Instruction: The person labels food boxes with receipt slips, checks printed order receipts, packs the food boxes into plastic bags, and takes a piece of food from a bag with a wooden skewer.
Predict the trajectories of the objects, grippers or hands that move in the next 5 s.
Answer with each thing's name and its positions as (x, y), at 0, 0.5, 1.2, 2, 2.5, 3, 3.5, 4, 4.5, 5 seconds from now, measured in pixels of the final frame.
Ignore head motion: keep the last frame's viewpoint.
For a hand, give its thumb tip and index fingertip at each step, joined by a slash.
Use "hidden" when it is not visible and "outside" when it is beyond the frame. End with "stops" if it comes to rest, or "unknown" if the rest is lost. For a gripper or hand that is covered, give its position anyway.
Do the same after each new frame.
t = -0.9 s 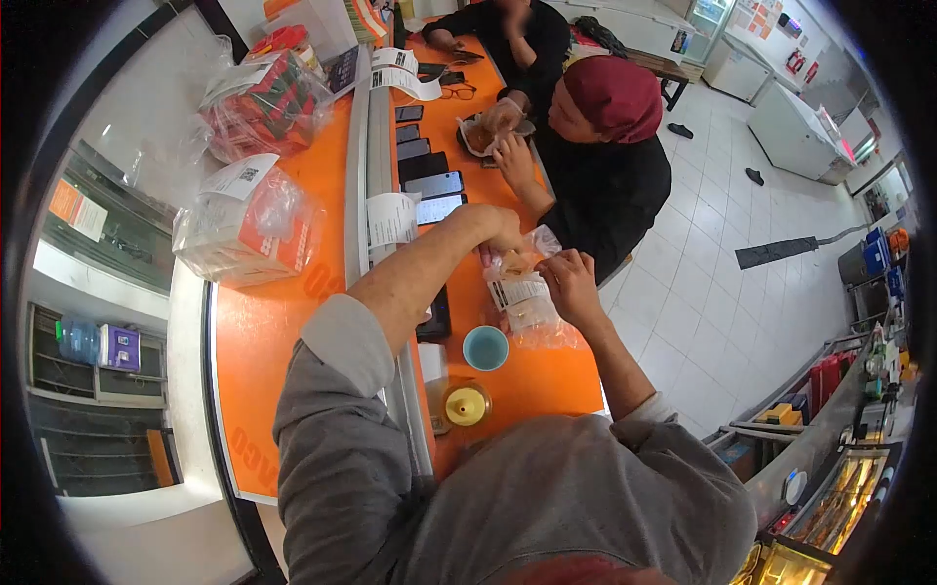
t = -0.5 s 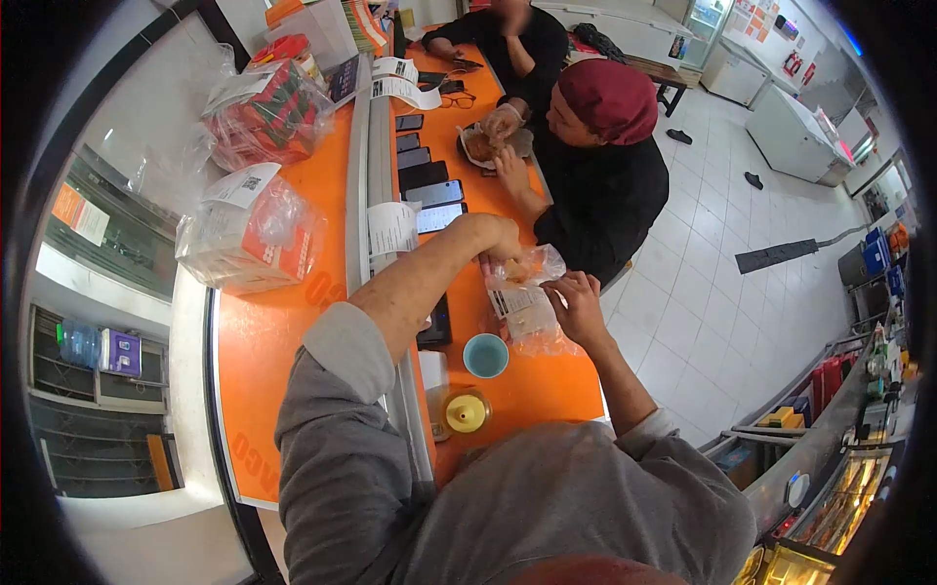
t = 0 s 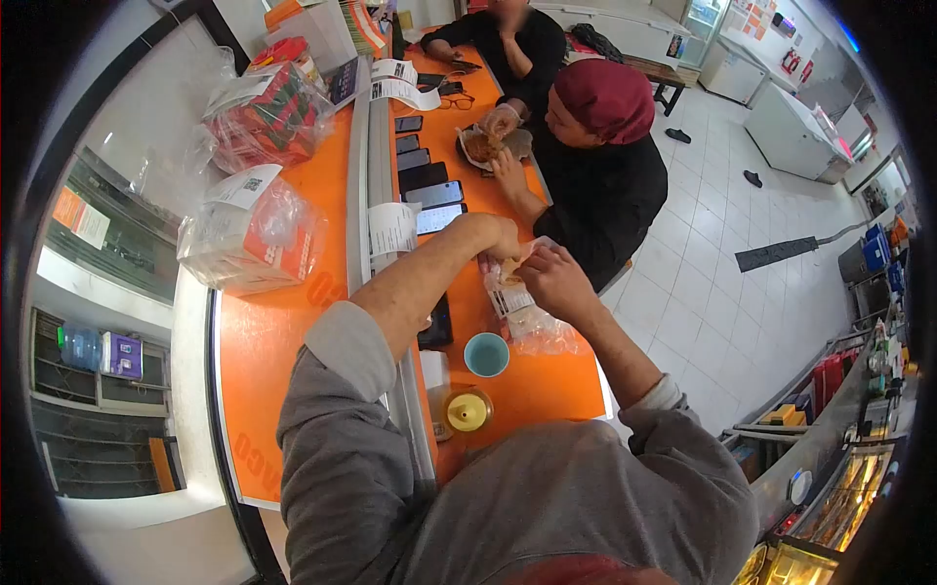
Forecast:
clear plastic bag of yellow food: (512, 266) (512, 267) (517, 267) (517, 266) (573, 268) (655, 285) (671, 295) (587, 361) (561, 351) (551, 345)
wooden skewer: hidden hidden hidden hidden hidden hidden (686, 353) (641, 411) (701, 454) (718, 461)
left hand: (522, 260)/(500, 267) (522, 259)/(499, 266) (517, 263)/(499, 267) (513, 243)/(503, 250) (563, 236)/(595, 229) (593, 299)/(600, 273) (632, 326)/(649, 295) (566, 399)/(568, 361) (540, 382)/(543, 348) (525, 375)/(526, 340)
right hand: (529, 277)/(522, 269) (529, 282)/(524, 279) (516, 280)/(519, 276) (532, 253)/(535, 252) (584, 249)/(575, 235) (669, 256)/(658, 245) (822, 291)/(807, 240) (699, 492)/(707, 440) (703, 500)/(694, 467) (758, 533)/(738, 474)

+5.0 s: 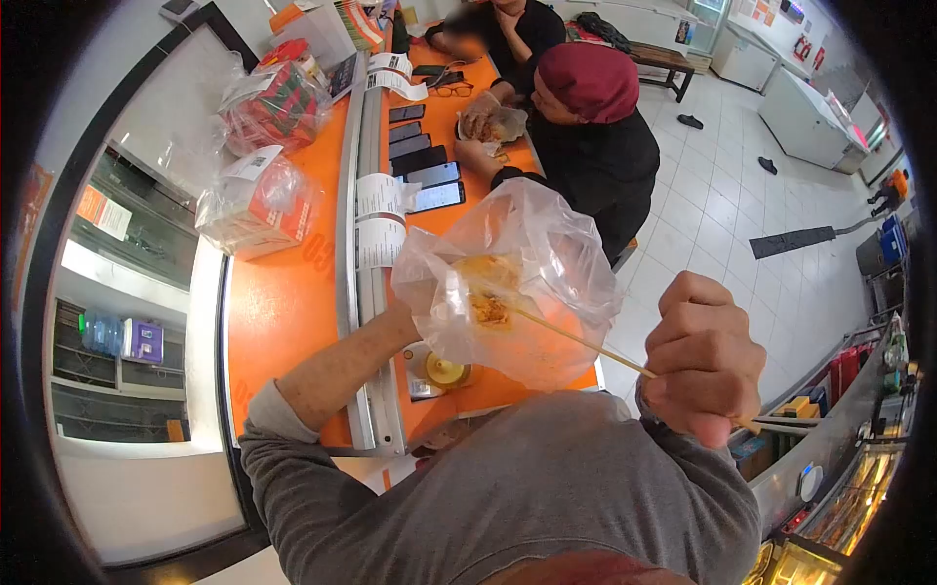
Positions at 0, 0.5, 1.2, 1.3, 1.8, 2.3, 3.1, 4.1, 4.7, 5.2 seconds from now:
clear plastic bag of yellow food: (507, 287) (499, 275) (489, 280) (493, 286) (512, 279) (513, 273) (513, 269) (517, 259) (518, 266) (521, 271)
wooden skewer: (622, 361) (593, 339) (580, 336) (575, 322) (590, 313) (580, 310) (639, 283) (658, 241) (669, 346) (678, 394)
yellow slice of food: hidden hidden hidden hidden hidden hidden (511, 285) (616, 242) (603, 369) (600, 430)
left hand: (482, 315)/(483, 282) (479, 312)/(481, 278) (485, 315)/(488, 279) (489, 317)/(494, 280) (494, 316)/(499, 282) (499, 314)/(500, 272) (484, 305)/(487, 284) (494, 302)/(495, 263) (497, 311)/(499, 276) (493, 307)/(496, 279)
right hand: (691, 469)/(658, 386) (622, 457)/(608, 361) (559, 397)/(574, 336) (565, 367)/(584, 321) (579, 357)/(592, 324) (575, 354)/(592, 319) (768, 284)/(715, 283) (719, 223)/(703, 222) (785, 273)/(774, 276) (803, 299)/(795, 310)

